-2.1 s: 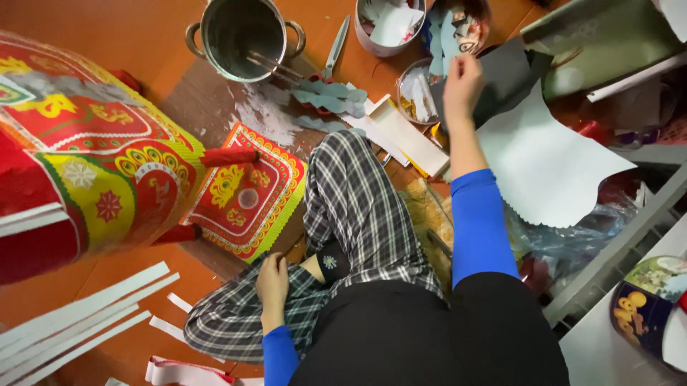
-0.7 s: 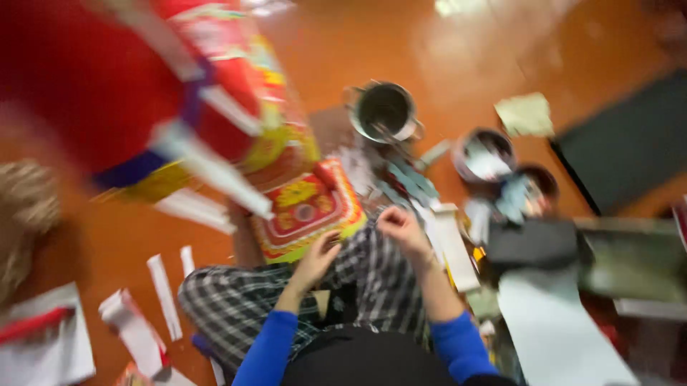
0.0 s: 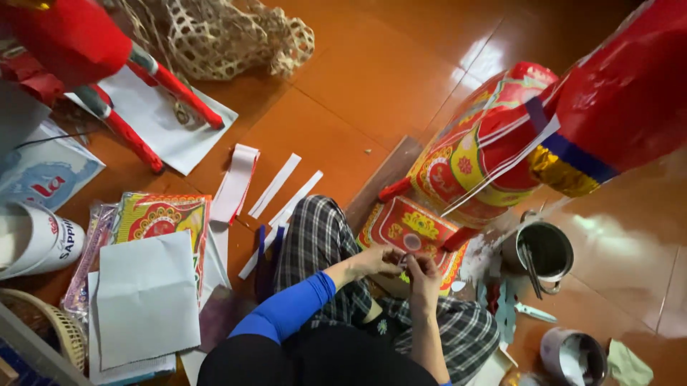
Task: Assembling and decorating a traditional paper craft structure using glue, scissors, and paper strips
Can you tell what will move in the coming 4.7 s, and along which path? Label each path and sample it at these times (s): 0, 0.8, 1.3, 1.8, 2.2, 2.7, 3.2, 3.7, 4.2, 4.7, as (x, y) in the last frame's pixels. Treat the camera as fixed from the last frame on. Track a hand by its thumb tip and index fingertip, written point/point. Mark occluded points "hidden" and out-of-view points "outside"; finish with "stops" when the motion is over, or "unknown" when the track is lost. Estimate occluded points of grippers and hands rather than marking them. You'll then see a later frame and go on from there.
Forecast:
paper eye cutout: (404, 261) (381, 234) (385, 239) (402, 194) (590, 99) (630, 63) (632, 64) (658, 52) (666, 58) (662, 67)
paper eye cutout: (407, 263) (488, 283) (508, 278) (531, 273) outside outside outside outside outside outside
left hand: (406, 276)/(410, 259) (375, 238)/(374, 230) (379, 245)/(381, 236) (396, 195)/(398, 191) (574, 96)/(567, 85) (614, 65)/(581, 53) (612, 68)/(590, 59) (554, 100)/(633, 67) (564, 90)/(634, 69) (559, 99)/(616, 83)
right hand: (407, 257)/(410, 257) (491, 278)/(490, 282) (478, 283)/(483, 286) (526, 275)/(528, 269) outside outside outside outside outside outside

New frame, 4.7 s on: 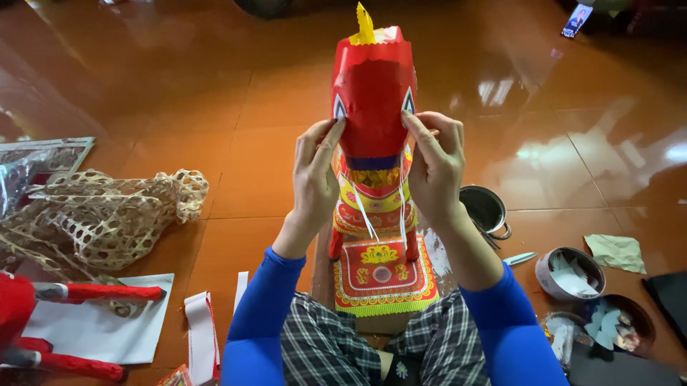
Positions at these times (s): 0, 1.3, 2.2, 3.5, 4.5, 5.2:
paper eye cutout: (339, 109) hidden (317, 111) stops
paper eye cutout: (408, 105) hidden (384, 107) stops
white fringed paper cutout: hidden hidden (388, 248) (344, 97) (339, 96) (336, 98)
left hand: (325, 145)/(346, 120) (364, 322)/(369, 312) (388, 273)/(392, 271) (371, 124)/(319, 61) (347, 88)/(308, 47) (347, 121)/(299, 60)
right hand: (420, 130)/(401, 110) (566, 376)/(575, 381) (393, 272)/(398, 252) (363, 66)/(377, 53) (374, 102)/(398, 35) (387, 108)/(409, 51)

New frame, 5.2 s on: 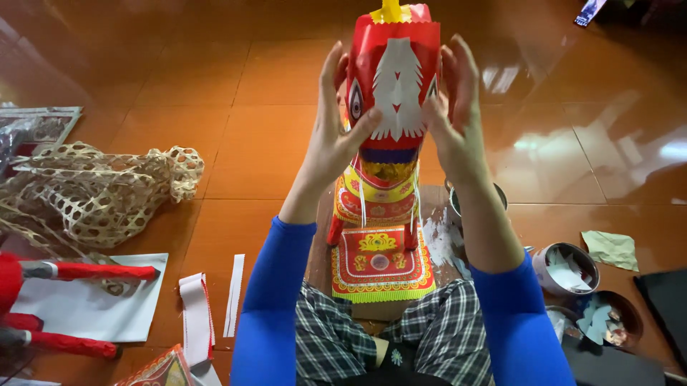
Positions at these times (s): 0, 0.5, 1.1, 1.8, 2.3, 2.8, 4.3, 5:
white fringed paper cutout: (397, 90) (354, 159) stops
black paper sheet: (601, 365) (601, 365) (601, 365) (601, 365) (601, 365) outside outside outside
left hand: (384, 113)/(339, 48) (358, 157)/(370, 131) (358, 174)/(363, 143) (367, 139)/(372, 104) unknown
right hand: (425, 101)/(454, 44) (410, 160)/(418, 119) (370, 152)/(358, 96) (464, 209)/(447, 195) (502, 323)/(501, 324) outside outside outside

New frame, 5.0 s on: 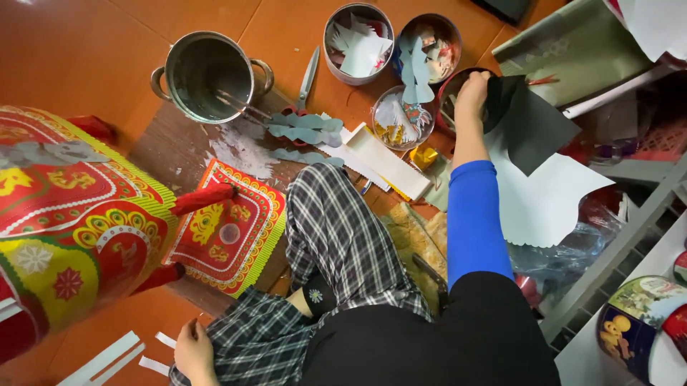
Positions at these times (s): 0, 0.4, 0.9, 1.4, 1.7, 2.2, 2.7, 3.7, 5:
small round yellow paper ornament: hidden hidden (238, 233) (233, 276) (234, 289) (242, 278) (234, 270) (220, 256) (171, 262)
small round yellow paper ornament: hidden (296, 208) (254, 220) (260, 181) (263, 161) hidden hidden (171, 79) (173, 263)
left hand: (198, 321)/(194, 320) (274, 248)/(276, 241) (244, 238)/(235, 231) (231, 275)/(228, 271) (230, 291)/(228, 286) (240, 280)/(239, 272) (246, 252)/(248, 245) (225, 253)/(224, 252) (190, 253)/(185, 248)
right hand: (474, 76)/(469, 76) (301, 210)/(294, 204) (244, 235)/(239, 228) (250, 171)/(249, 170) (263, 145)/(260, 143) (254, 171)/(256, 168) (237, 250)/(234, 247) (174, 74)/(169, 75) (175, 264)/(160, 270)

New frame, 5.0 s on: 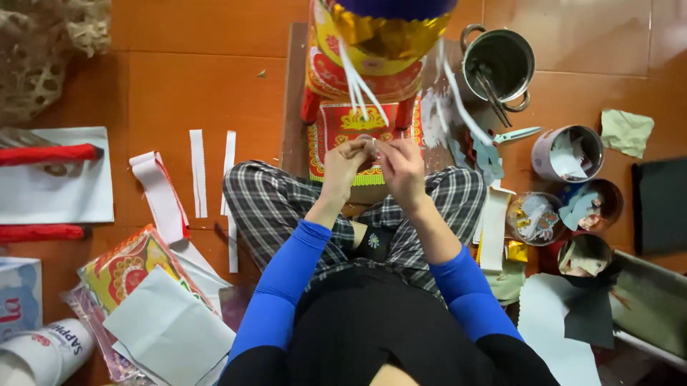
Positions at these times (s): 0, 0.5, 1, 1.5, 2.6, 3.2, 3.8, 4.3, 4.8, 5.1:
small round yellow paper ornament: (366, 142) (364, 144) (366, 148) outside hidden hidden hidden hidden hidden hidden
small round yellow paper ornament: (371, 145) (368, 145) (370, 148) outside hidden hidden hidden hidden outside outside
white and blue pen: hidden hidden hidden hidden hidden hidden hidden (476, 250) (509, 235) (580, 145)
left hand: (371, 150)/(368, 142) (362, 149)/(361, 139) (361, 153)/(359, 144) (278, 4)/outside outside (258, 102)/(252, 78) (287, 170)/(289, 160) (298, 166)/(303, 161) (280, 124)/(284, 117) (288, 85)/(251, 28)
right hand: (380, 151)/(374, 141) (380, 153)/(373, 148) (371, 156)/(366, 153) outside outside (550, 102)/(561, 91) (492, 229)/(487, 225) (471, 245)/(464, 249) (499, 228)/(499, 231) (580, 145)/(586, 135)

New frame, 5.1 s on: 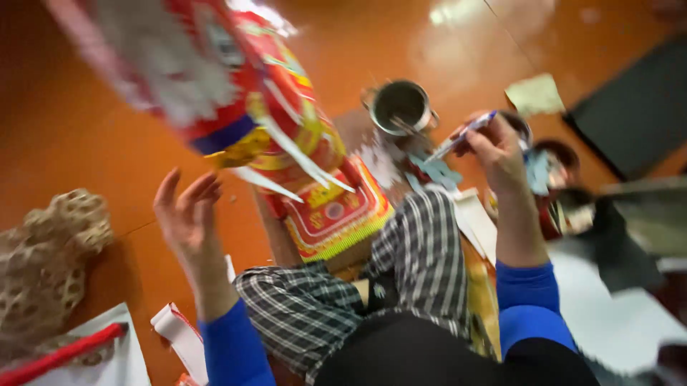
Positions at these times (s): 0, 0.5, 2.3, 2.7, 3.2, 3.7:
white and blue pen: (462, 135) outside hidden hidden hidden hidden
red paper horse: (247, 107) (260, 84) (246, 83) (248, 85) (240, 75) (265, 103)
left hand: (213, 198)/(171, 174) (235, 126)/(182, 79) (218, 105)/(159, 60) (218, 108)/(159, 61) (214, 102)/(154, 51) (233, 139)/(176, 89)
right hand: (461, 136)/(461, 127) outside outside outside unknown

